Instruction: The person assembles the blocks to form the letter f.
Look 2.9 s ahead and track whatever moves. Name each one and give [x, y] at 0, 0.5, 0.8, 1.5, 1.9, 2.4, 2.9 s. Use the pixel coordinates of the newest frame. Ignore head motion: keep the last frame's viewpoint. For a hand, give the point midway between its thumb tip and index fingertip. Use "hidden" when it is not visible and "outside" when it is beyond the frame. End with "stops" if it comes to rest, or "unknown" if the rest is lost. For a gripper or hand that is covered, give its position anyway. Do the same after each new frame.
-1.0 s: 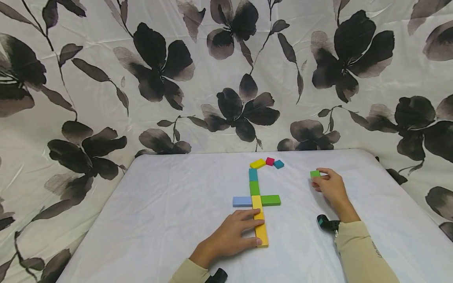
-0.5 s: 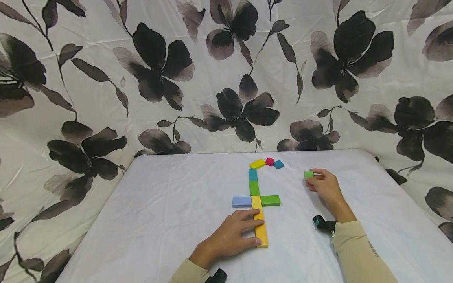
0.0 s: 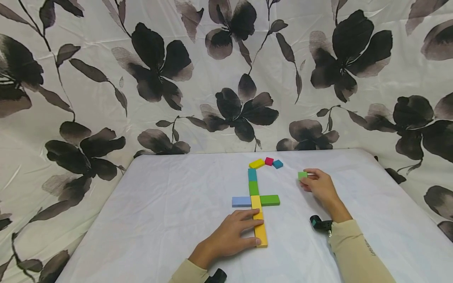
small light green cube block: [302, 176] [295, 174] [287, 170] [283, 169] stops
right hand: [295, 173] [288, 172] [281, 170] [276, 168] [277, 168] [278, 168] [284, 173]

